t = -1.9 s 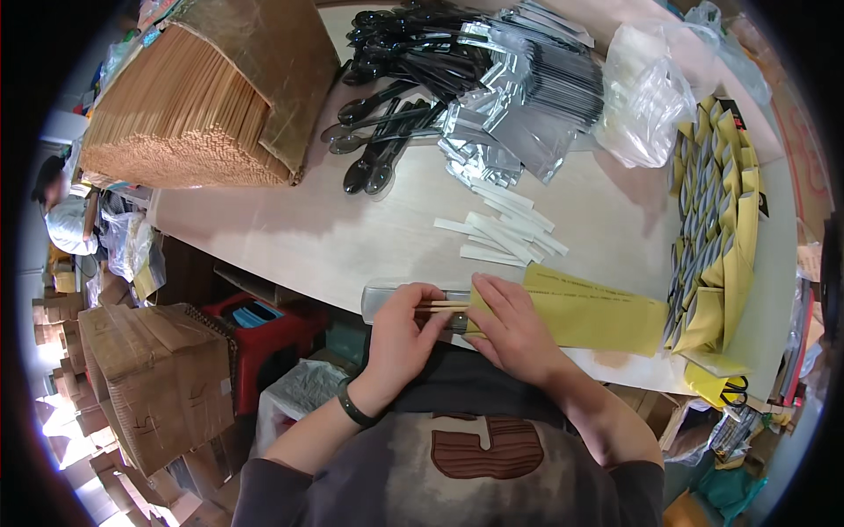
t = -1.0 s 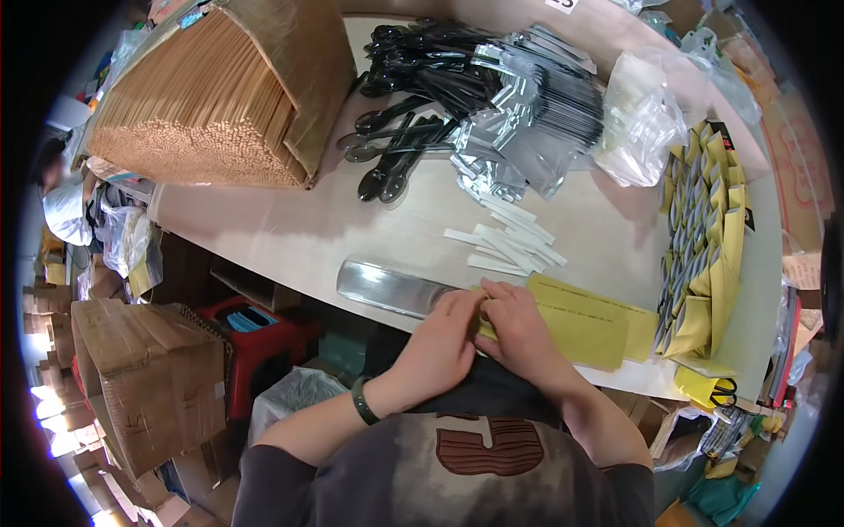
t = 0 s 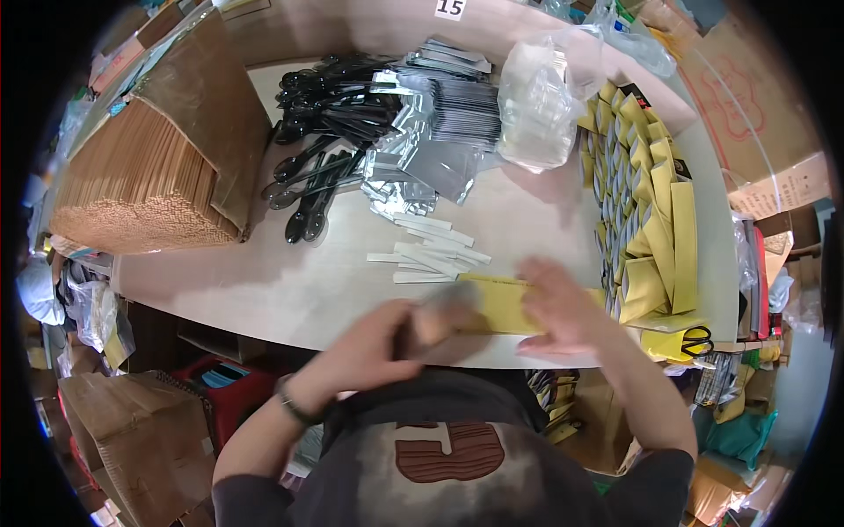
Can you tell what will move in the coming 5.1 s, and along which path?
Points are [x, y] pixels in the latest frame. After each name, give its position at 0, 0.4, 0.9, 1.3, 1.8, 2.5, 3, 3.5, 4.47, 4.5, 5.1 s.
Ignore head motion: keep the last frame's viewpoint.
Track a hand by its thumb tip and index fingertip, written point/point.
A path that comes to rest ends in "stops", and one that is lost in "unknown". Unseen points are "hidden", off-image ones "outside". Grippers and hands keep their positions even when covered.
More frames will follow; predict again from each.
metal scoop: [439, 320] [414, 288] [392, 305] [356, 316] [356, 316] [356, 316] [356, 316] [356, 316] [380, 288] stops
yellow paper sleeve: [517, 304] [535, 305] [512, 303] [511, 307] [511, 307] [511, 307] [511, 307] [511, 307] [533, 306] stops
pair of wooden chopsticks: hidden hidden hidden hidden hidden hidden hidden [301, 232] [319, 292] [321, 286] [273, 388]
black plastic spoon: hidden hidden hidden [317, 187] [332, 253] [371, 289] stops
left hand: [414, 362]/[409, 323] [385, 324]/[382, 275] [383, 299]/[380, 256] [306, 206]/[307, 194] [311, 278]/[312, 267] [127, 168]/[120, 167] [120, 178]/[118, 167] [263, 309]/[266, 305] [295, 348]/[301, 351] [291, 340]/[299, 343] [300, 395]/[316, 400]
right hand: [531, 326]/[532, 288] [453, 308]/[471, 313] [428, 264]/[437, 262] [437, 217]/[440, 216] [396, 288]/[389, 268] [413, 336]/[400, 322] [393, 325]/[383, 317] [336, 367]/[335, 362] [426, 305]/[430, 297] [417, 322]/[421, 313] [410, 279]/[409, 270]

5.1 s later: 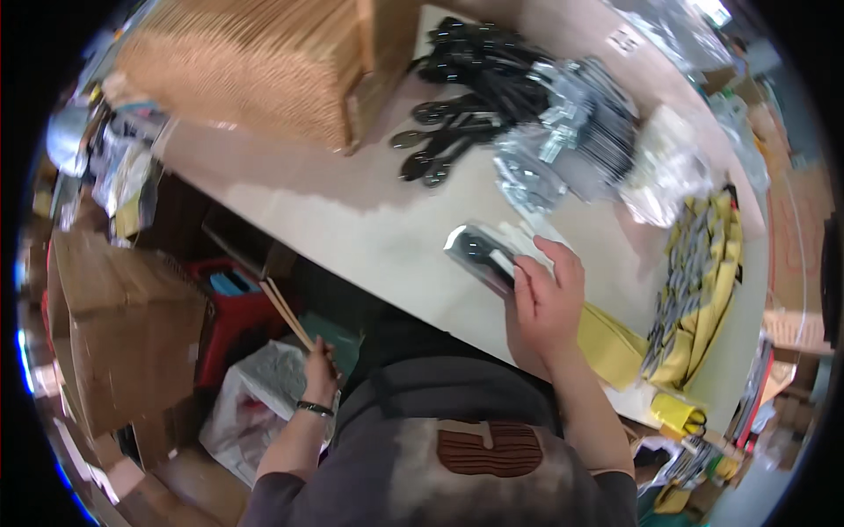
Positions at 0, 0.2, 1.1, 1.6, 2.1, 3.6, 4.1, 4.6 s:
metal scoop: [485, 260] [485, 260] [485, 260] [485, 260] [485, 260] [510, 278] [508, 280] [504, 277]
pair of wooden chopsticks: [290, 316] [318, 317] hidden hidden hidden [521, 243] [513, 246] [505, 222]
left hand: [315, 334]/[330, 345] [342, 332]/[357, 339] [416, 213]/[423, 216] [367, 218]/[377, 219] [377, 281]/[386, 280] [476, 268]/[467, 242] [478, 286]/[460, 261] [466, 281]/[457, 265]
right hand: [518, 271]/[521, 263] [400, 291]/[389, 273] [373, 322]/[360, 302] [380, 330]/[362, 312] [371, 318]/[352, 298] [507, 313]/[524, 286] [515, 283]/[529, 285] [521, 287]/[530, 289]

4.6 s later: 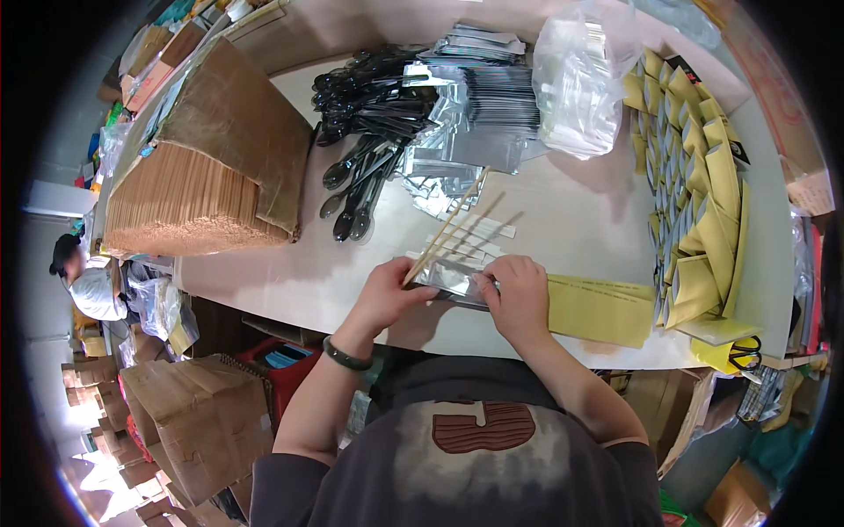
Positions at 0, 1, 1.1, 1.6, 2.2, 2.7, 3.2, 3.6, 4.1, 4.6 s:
metal scoop: [454, 282] [436, 277] [436, 277] [436, 277] [439, 307] [457, 268] [501, 291] [537, 318] [560, 315] [465, 274]
yellow paper sleeve: [584, 308] [584, 308] [584, 308] [565, 319] [577, 314] [735, 209] hidden hidden hidden hidden
yellow paper sleeve: hidden hidden hidden hidden hidden [583, 303] [583, 303] [583, 303] [603, 305] [582, 297]
pile of filled yellow sleeves: [688, 188] [688, 188] [688, 188] [688, 188] [688, 188] [688, 188] [688, 192] [675, 164] [693, 179] [693, 179]
pair of wooden chopsticks: [446, 228] [416, 239] [418, 250] [460, 278] hidden hidden hidden hidden hidden hidden
black plastic spoon: hidden [422, 278] [422, 278] [449, 289] hidden hidden hidden hidden hidden hidden
left hand: [430, 296]/[420, 284] [354, 267]/[362, 276] [355, 269]/[360, 273] [448, 289]/[433, 270] [435, 312]/[435, 286] [447, 328]/[442, 309] [484, 349]/[485, 318] [505, 368]/[511, 315] [517, 362]/[513, 328] [435, 312]/[424, 268]
right hand: [482, 281]/[491, 279] [456, 334]/[451, 289] [452, 335]/[448, 291] [490, 328]/[485, 304] [481, 326]/[472, 316] [729, 217]/[737, 212] [711, 305]/[717, 245] [701, 223]/[717, 160] [521, 335]/[519, 281] [502, 299]/[516, 307]

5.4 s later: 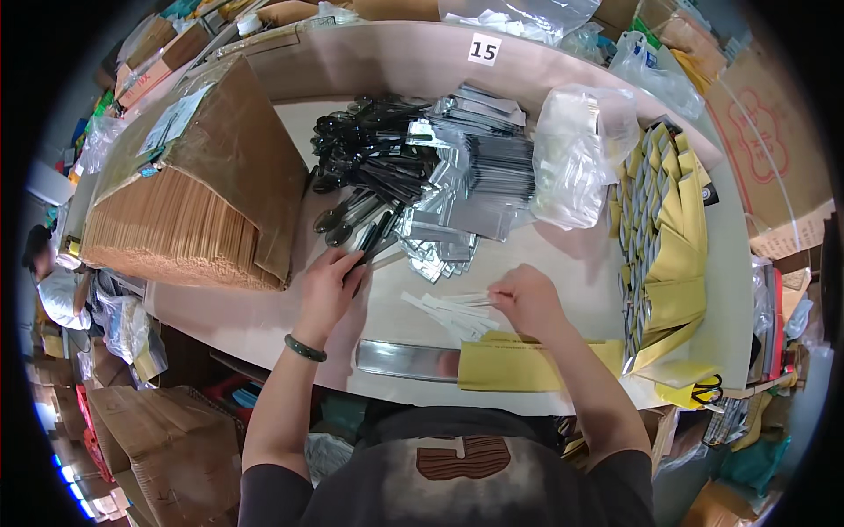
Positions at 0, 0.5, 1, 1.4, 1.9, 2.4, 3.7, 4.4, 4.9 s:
metal scoop: [414, 362] [414, 362] [414, 362] [414, 362] [414, 362] [414, 362] [439, 319] [441, 358] [416, 365]
yellow paper sleeve: hidden hidden hidden hidden hidden hidden [554, 360] [561, 362] [534, 373]
black plastic spoon: [367, 244] [373, 299] [375, 318] [371, 312] [410, 356] [410, 356] hidden hidden hidden
white toothpick packet: [472, 299] [469, 230] [499, 237] [420, 345] [432, 351] [432, 351] hidden hidden hidden
clear plastic packet: hidden [477, 217] [479, 224] [410, 346] [418, 356] [418, 356] hidden hidden hidden
left hand: [360, 272]/[358, 251] [357, 320]/[358, 303] [360, 341]/[364, 325] [351, 337]/[355, 324] [311, 285]/[310, 278] [160, 219]/[157, 206] [420, 379]/[404, 351] [415, 391]/[413, 343] [460, 334]/[467, 326]
right hand: [492, 299]/[495, 290] [485, 240]/[489, 240] [497, 240]/[502, 237] [441, 341]/[444, 334] [457, 381]/[443, 368] [473, 387]/[456, 370] [585, 321]/[593, 306] [492, 360]/[498, 364] [495, 296]/[498, 289]

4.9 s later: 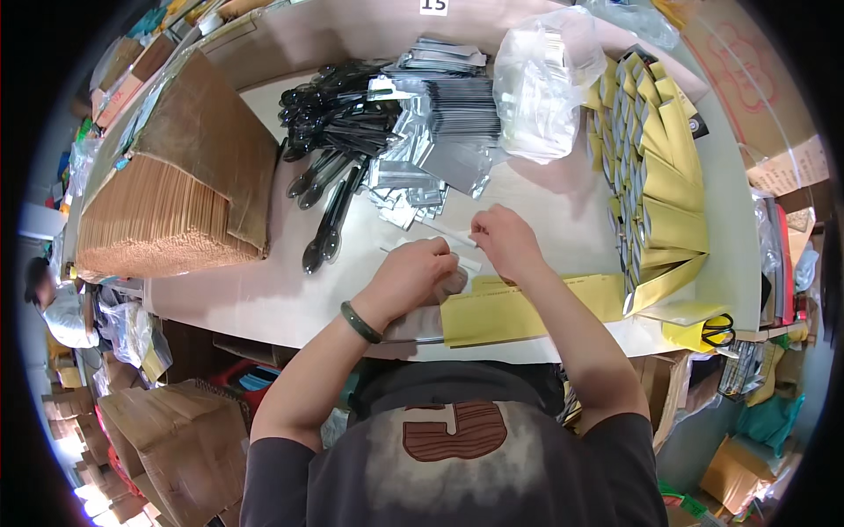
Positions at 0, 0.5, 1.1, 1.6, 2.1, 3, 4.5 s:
black plastic spoon: hidden hidden hidden [337, 222] [347, 198] [401, 328] hidden
white toothpick packet: [451, 233] [460, 237] [468, 224] [442, 181] [390, 313] hidden hidden
left hand: [442, 282]/[449, 273] [438, 260]/[442, 247] [402, 226]/[403, 224] [290, 419]/[284, 420] [344, 222]/[337, 214] [383, 324]/[383, 320] [438, 331]/[420, 295]
right hand: [476, 240]/[480, 233] [481, 240]/[486, 233] [485, 231]/[486, 231] [466, 188]/[467, 179] [414, 301]/[407, 292] [441, 344]/[421, 321] [452, 338]/[443, 303]

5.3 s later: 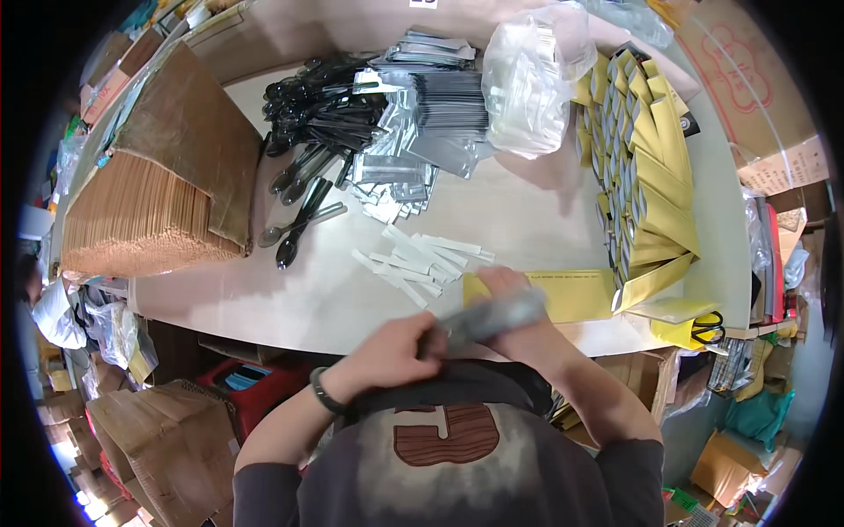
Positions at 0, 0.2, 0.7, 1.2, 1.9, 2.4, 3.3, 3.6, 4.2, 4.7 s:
metal scoop: [488, 319] [448, 248] [396, 309] [374, 310] [374, 310] [374, 310] [374, 310] [382, 308] [450, 291] [400, 313]
yellow paper sleeve: [554, 295] [540, 292] [499, 303] [499, 303] [499, 303] [499, 303] [493, 321] [514, 311] hidden hidden
yellow paper sleeve: hidden hidden hidden hidden hidden hidden hidden [540, 283] [557, 295] [526, 296]
black plastic spoon: hidden hidden [295, 226] [313, 208] [373, 312] [380, 307] hidden hidden hidden hidden
left hand: [444, 360]/[447, 326] [415, 304]/[402, 270] [365, 308]/[362, 265] [300, 245]/[306, 229] [336, 286]/[332, 280] [138, 187]/[137, 183] [400, 304]/[381, 274] [388, 321]/[384, 278] [410, 343]/[408, 308] [386, 334]/[382, 285]
right hand: [467, 322]/[473, 295] [461, 297]/[481, 301] [450, 250]/[457, 250] [450, 180]/[449, 171] [423, 336]/[405, 313] [440, 337]/[419, 314] [435, 336]/[432, 302] [441, 328]/[425, 309] [466, 314]/[481, 304] [438, 294]/[445, 291]

